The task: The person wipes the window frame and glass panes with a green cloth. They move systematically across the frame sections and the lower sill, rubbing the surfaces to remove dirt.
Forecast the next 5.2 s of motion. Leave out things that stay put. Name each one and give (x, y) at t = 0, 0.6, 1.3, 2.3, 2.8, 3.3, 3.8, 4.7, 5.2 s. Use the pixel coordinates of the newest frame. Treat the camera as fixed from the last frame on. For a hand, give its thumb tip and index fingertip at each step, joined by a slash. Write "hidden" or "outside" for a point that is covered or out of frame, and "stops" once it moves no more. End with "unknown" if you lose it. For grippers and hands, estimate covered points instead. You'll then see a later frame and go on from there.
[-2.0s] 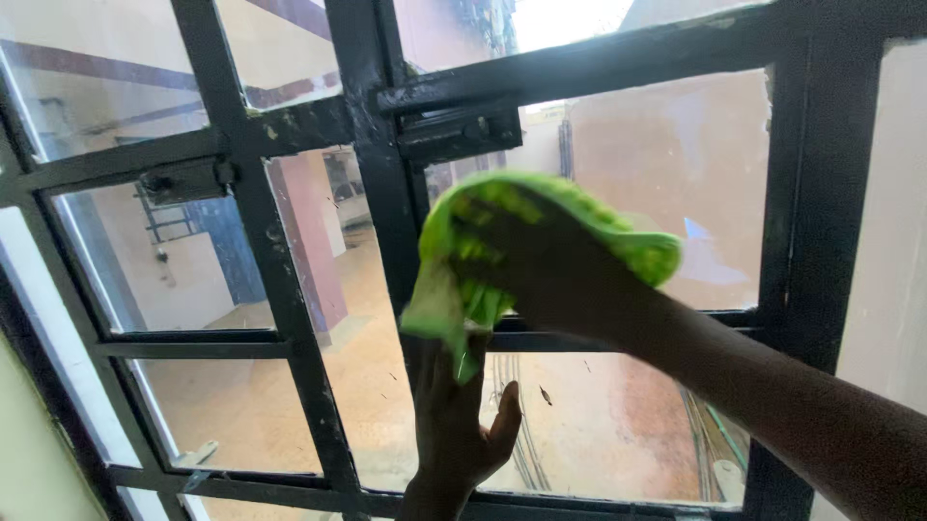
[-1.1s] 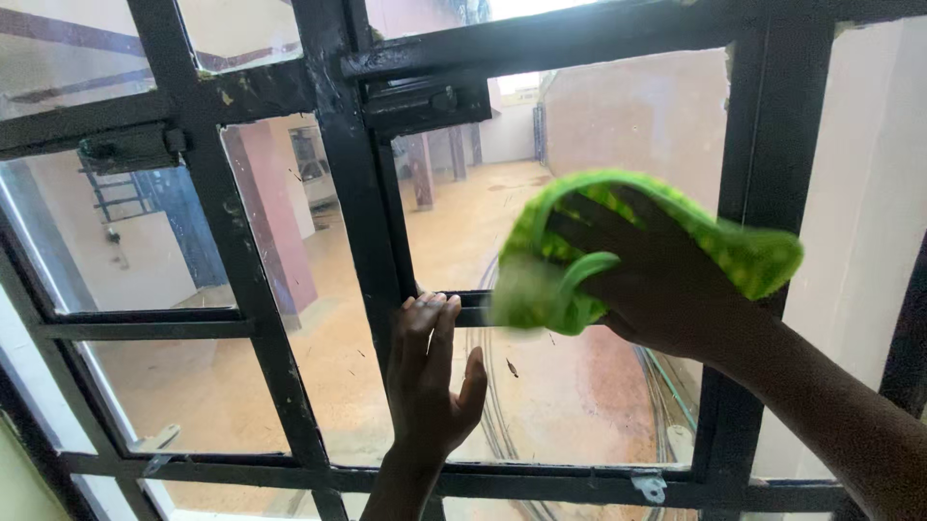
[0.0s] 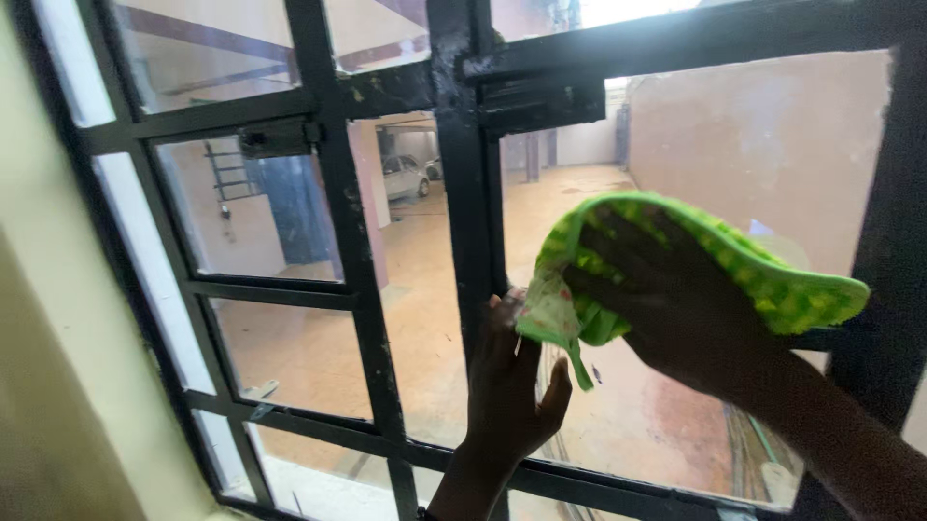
green striped cleaning cloth: (674, 268) (470, 294) (375, 283) (367, 250) (358, 236) (379, 265) (418, 285) (423, 277) (346, 247)
left hand: (561, 364)/(544, 307) (365, 327)/(322, 273) (334, 341)/(304, 287) (324, 347)/(305, 281) (299, 330)/(285, 275) (292, 311)/(268, 264) (299, 341)/(291, 294) (299, 312)/(271, 258) (305, 284)/(274, 233)
right hand: (618, 302)/(571, 283) (434, 316)/(394, 287) (340, 320)/(320, 268) (345, 282)/(321, 239) (345, 286)/(326, 245) (358, 302)/(325, 254) (400, 319)/(362, 296) (389, 304)/(396, 276) (330, 272)/(291, 235)

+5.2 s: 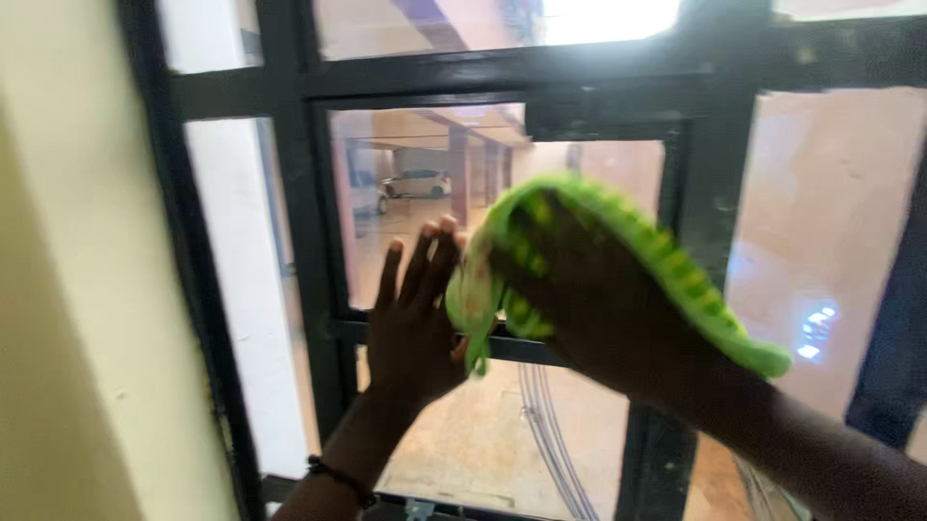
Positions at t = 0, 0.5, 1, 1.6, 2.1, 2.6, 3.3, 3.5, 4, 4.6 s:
green striped cleaning cloth: (587, 263) (537, 254) (475, 154) (597, 137) (444, 153) (599, 171) (620, 191) (660, 196) (666, 187) (701, 175)
left hand: (494, 315)/(464, 242) (486, 344)/(468, 269) (507, 364)/(476, 280) (490, 352)/(455, 271) (496, 356)/(470, 279) (499, 330)/(471, 278) (501, 340)/(476, 289) (509, 343)/(490, 288) (505, 330)/(495, 288) (480, 129)/(406, 6)
right hand: (535, 297)/(497, 246) (466, 320)/(456, 229) (415, 216)/(383, 150) (480, 223)/(466, 140) (399, 205)/(375, 135) (530, 215)/(536, 139) (562, 213)/(570, 151) (601, 212)/(607, 148) (604, 206)/(609, 139) (622, 189)/(653, 105)

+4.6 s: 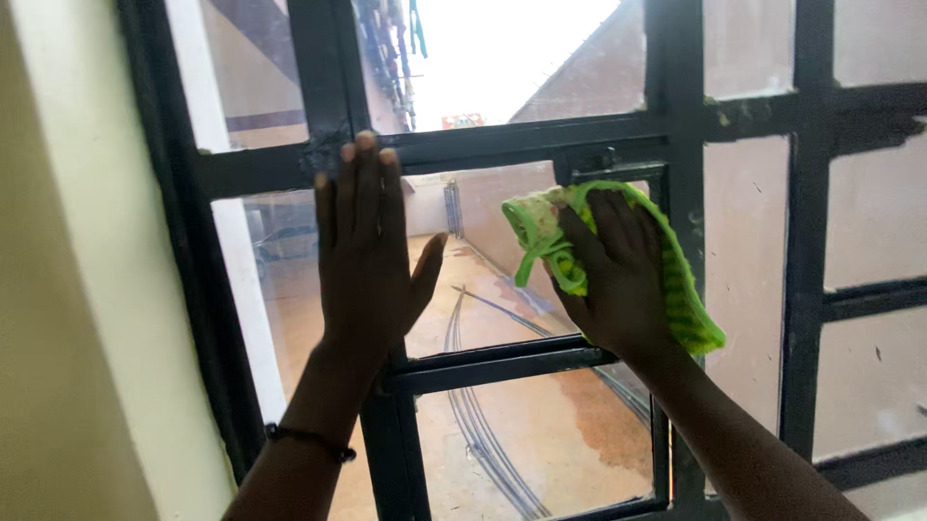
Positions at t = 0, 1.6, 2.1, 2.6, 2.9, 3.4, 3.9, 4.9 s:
green striped cleaning cloth: (608, 253) (532, 163) (529, 147) (526, 132) (456, 78) (461, 55) (468, 45) (459, 64)
left hand: (444, 238)/(384, 161) (402, 195)/(391, 152) (413, 190)/(396, 160) (431, 187)/(412, 145) (421, 189)/(406, 141) (412, 181)/(398, 132) (411, 178)/(396, 129) (406, 186)/(395, 137)
right hand: (556, 268)/(567, 209) (458, 144)/(473, 122) unknown

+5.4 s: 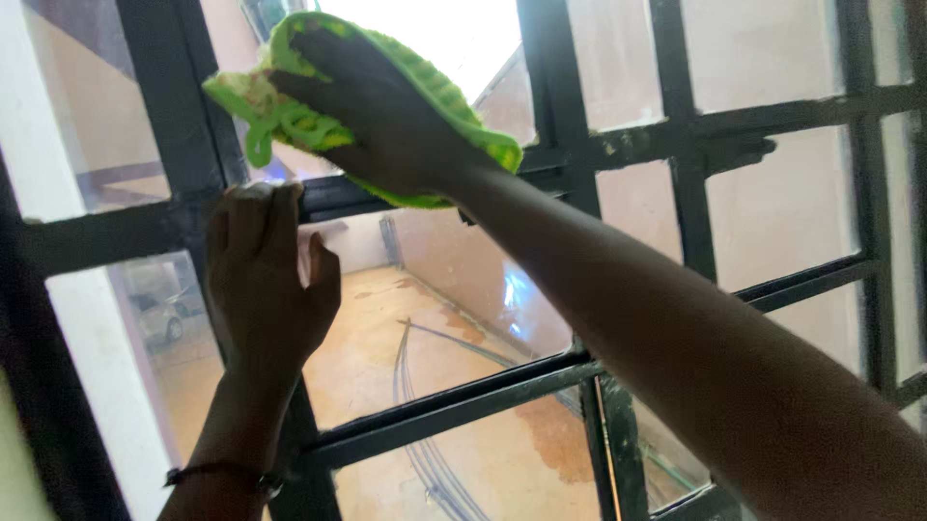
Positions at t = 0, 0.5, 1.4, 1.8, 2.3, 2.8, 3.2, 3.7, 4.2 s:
green striped cleaning cloth: (362, 104) (390, 127) (405, 137) (406, 142) (394, 132) (390, 130) (395, 133) stops
right hand: (308, 145)/(278, 74) (309, 150)/(304, 98) (313, 138)/(339, 110) (303, 144)/(348, 143) (311, 141)/(328, 108) (315, 146)/(323, 110) (315, 141)/(327, 107) (309, 141)/(343, 124) (314, 141)/(329, 109)

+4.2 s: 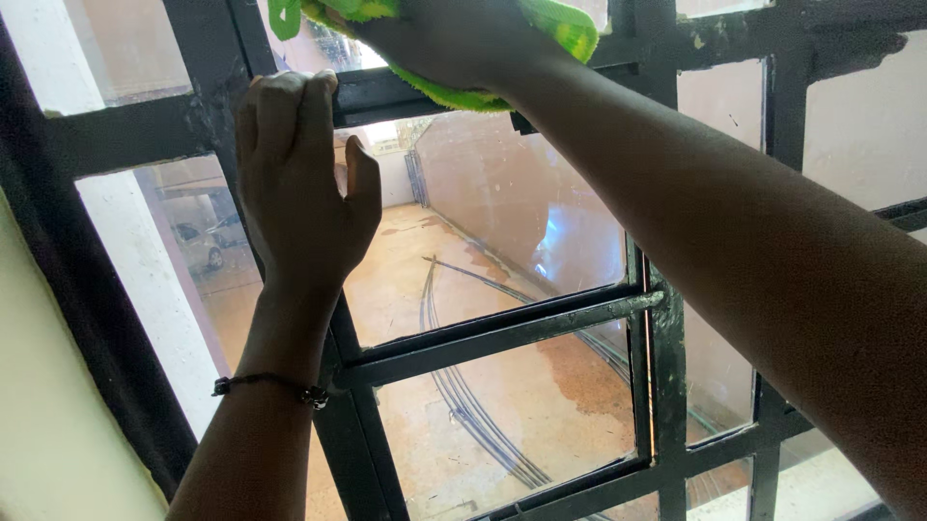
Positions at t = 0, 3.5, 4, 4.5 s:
left hand: (343, 140)/(329, 91) (349, 143)/(343, 96) (342, 144)/(330, 96) (354, 140)/(312, 72)

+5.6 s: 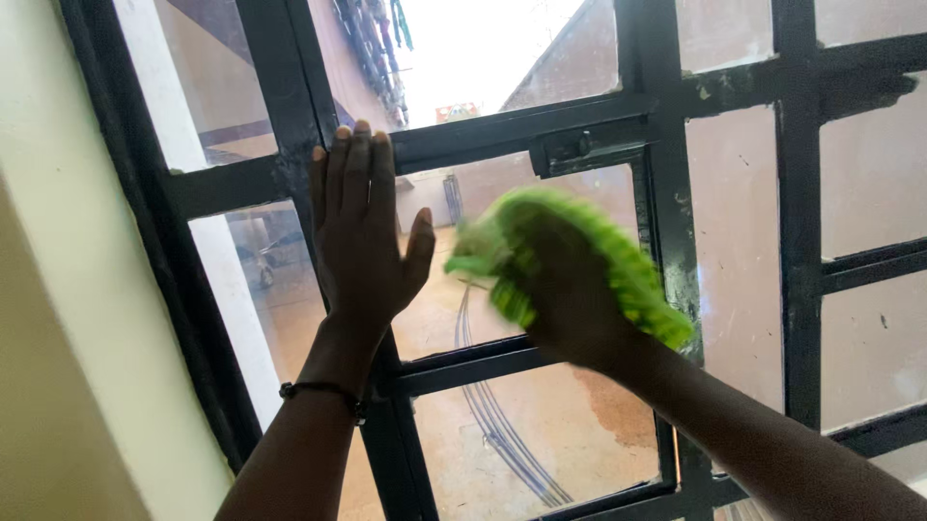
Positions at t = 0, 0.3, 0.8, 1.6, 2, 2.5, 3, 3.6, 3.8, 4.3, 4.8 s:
green striped cleaning cloth: (565, 260) (484, 283) (468, 250) (474, 327) (490, 330) (481, 331) (485, 328) (537, 288) (465, 311) (493, 217) (537, 247)
left hand: (415, 209)/(375, 138) (407, 208)/(377, 139) (378, 193)/(372, 129) (413, 205)/(386, 145) (409, 199)/(389, 150) (416, 206)/(387, 153) (424, 206)/(383, 150) (441, 204)/(366, 146) (431, 196)/(365, 145) (404, 187)/(369, 143) (394, 195)/(364, 142)
right hand: (502, 291)/(500, 237) (444, 305)/(421, 241) (400, 277)/(388, 212) (447, 378)/(401, 333) (443, 384)/(402, 345) (436, 386)/(400, 350) (448, 373)/(410, 329) (482, 343)/(479, 262) (415, 376)/(389, 315) (447, 267)/(412, 209) (506, 290)/(470, 232)

